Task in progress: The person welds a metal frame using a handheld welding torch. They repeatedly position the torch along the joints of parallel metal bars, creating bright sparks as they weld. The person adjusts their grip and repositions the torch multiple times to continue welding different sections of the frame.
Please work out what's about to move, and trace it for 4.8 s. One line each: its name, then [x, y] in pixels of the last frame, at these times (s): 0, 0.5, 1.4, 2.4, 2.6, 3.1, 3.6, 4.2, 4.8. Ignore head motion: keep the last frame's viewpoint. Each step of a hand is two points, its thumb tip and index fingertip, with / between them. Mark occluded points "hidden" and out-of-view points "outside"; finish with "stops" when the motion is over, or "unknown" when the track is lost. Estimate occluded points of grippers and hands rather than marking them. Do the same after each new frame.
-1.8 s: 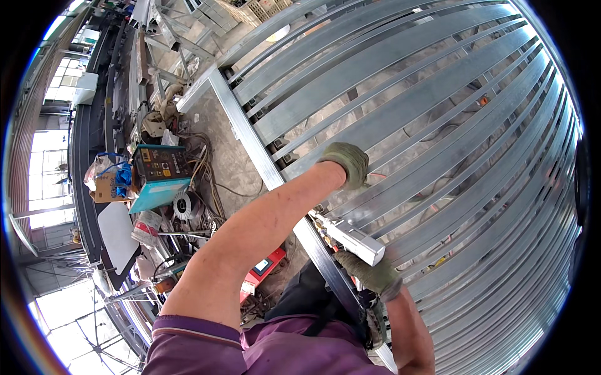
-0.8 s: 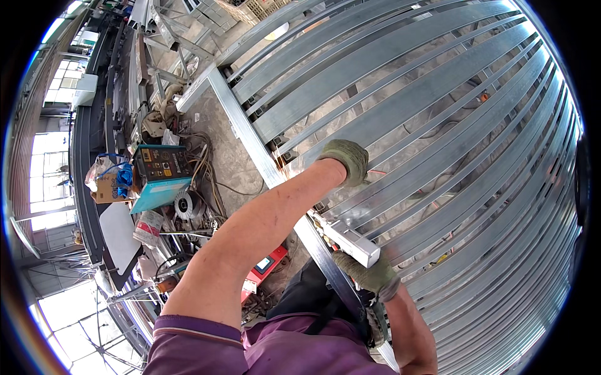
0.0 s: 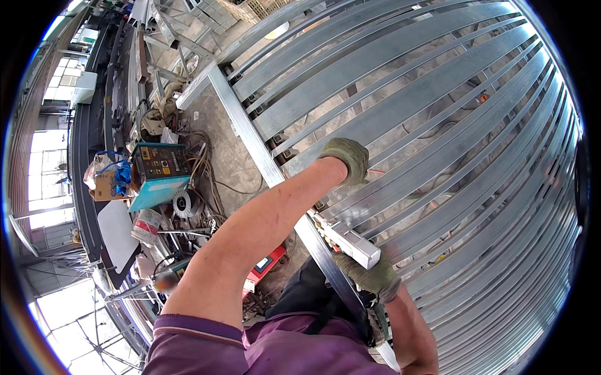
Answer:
silver handheld welding torch: [351, 243] [352, 244] [354, 255] [366, 297] [354, 288] [355, 261] [351, 243] [344, 241] [332, 208]
left hand: [365, 175]/[350, 169] [366, 175]/[348, 168] [361, 174]/[350, 164] [353, 166]/[329, 166] [355, 167]/[332, 163] [348, 145]/[330, 130] [346, 156]/[329, 139] [349, 168]/[332, 135] [351, 165]/[340, 145]
right hand: [336, 263]/[339, 248] [337, 264]/[340, 251] [339, 271]/[344, 260] [348, 313]/[356, 294] [336, 304]/[348, 291] [333, 276]/[348, 262] [331, 257]/[343, 247] [326, 254]/[337, 242] [314, 224]/[321, 212]

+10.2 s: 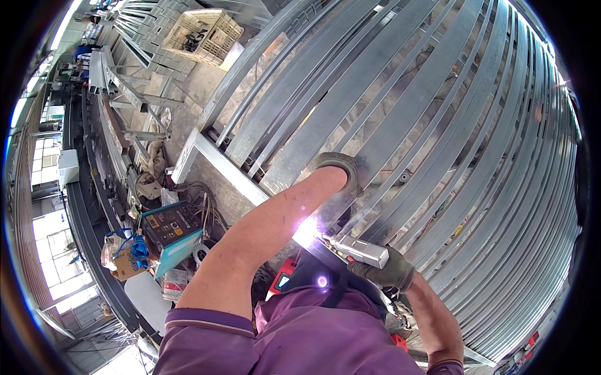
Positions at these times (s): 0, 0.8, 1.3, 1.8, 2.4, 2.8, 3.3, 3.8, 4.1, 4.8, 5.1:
silver handheld welding torch: [361, 250] [363, 252] [364, 253] [365, 253] [366, 254] [367, 255] [368, 256] [369, 256] [370, 257] [371, 260] [384, 269]
right hand: [352, 271]/[352, 255] [354, 272]/[356, 257] [355, 273]/[355, 258] [356, 274]/[356, 259] [358, 275]/[359, 260] [359, 275]/[360, 260] [360, 276]/[360, 261] [361, 277]/[362, 263] [361, 278]/[362, 263] [364, 281]/[365, 267] [371, 289]/[373, 276]

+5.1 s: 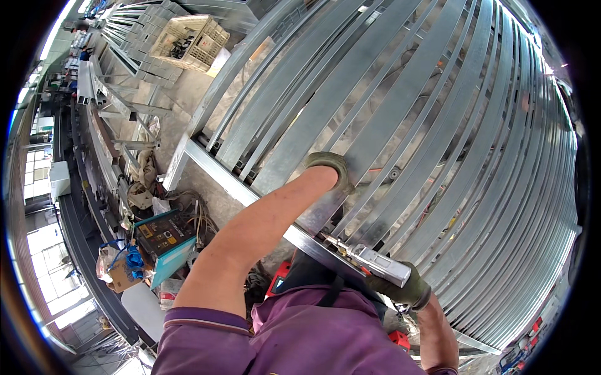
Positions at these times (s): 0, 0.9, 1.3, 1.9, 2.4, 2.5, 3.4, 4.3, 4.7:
silver handheld welding torch: [380, 264] [372, 250] [344, 227] [332, 230] [331, 231] [331, 231] [334, 232] [337, 235] [355, 240]
left hand: [350, 188]/[335, 175] [329, 163]/[317, 162] [330, 162]/[318, 157] stops
right hand: [369, 285]/[369, 273] [360, 271]/[360, 256] [334, 248]/[335, 232] [324, 249]/[321, 234] [325, 251]/[325, 235] [325, 251]/[325, 235] [327, 254]/[327, 240] [330, 255]/[332, 243] [345, 260]/[344, 246]

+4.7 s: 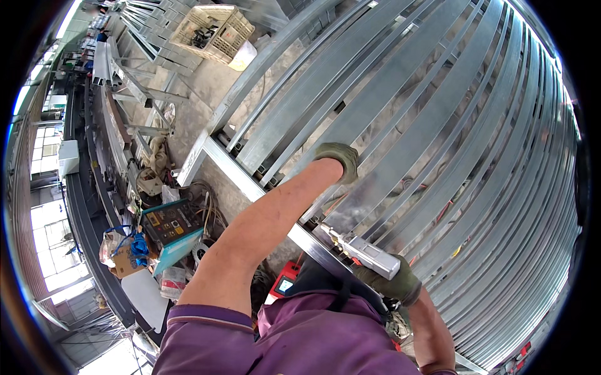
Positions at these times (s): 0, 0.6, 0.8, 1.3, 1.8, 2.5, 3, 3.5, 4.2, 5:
silver handheld welding torch: [370, 256] [373, 254] [370, 251] [327, 219] [320, 215] [319, 218] [321, 218] [322, 219] stops
left hand: [348, 174]/[344, 168] [327, 164]/[310, 152] stops
right hand: [358, 276]/[359, 260] [359, 277]/[361, 260] [358, 274]/[358, 256] [316, 239]/[319, 227] [309, 236]/[311, 222] [310, 239]/[312, 224] [310, 240]/[315, 225] [313, 241]/[316, 226] stops

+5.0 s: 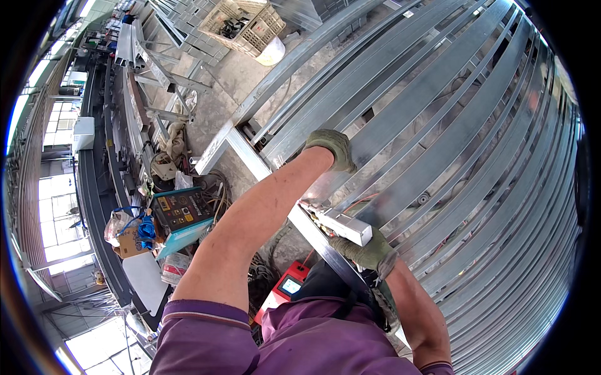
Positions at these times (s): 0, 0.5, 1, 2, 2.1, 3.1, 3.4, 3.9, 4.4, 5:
silver handheld welding torch: [344, 225] [344, 226] [346, 227] [349, 231] [349, 231] [351, 234] [353, 235] [354, 236] [355, 237] [357, 242]
right hand: [331, 246]/[334, 231] [333, 248]/[336, 234] [335, 248]/[336, 233] [337, 251]/[338, 235] [337, 250]/[338, 235] [340, 252]/[341, 238] [340, 256]/[343, 241] [341, 259]/[344, 243] [343, 258]/[344, 241] [346, 260]/[350, 247]

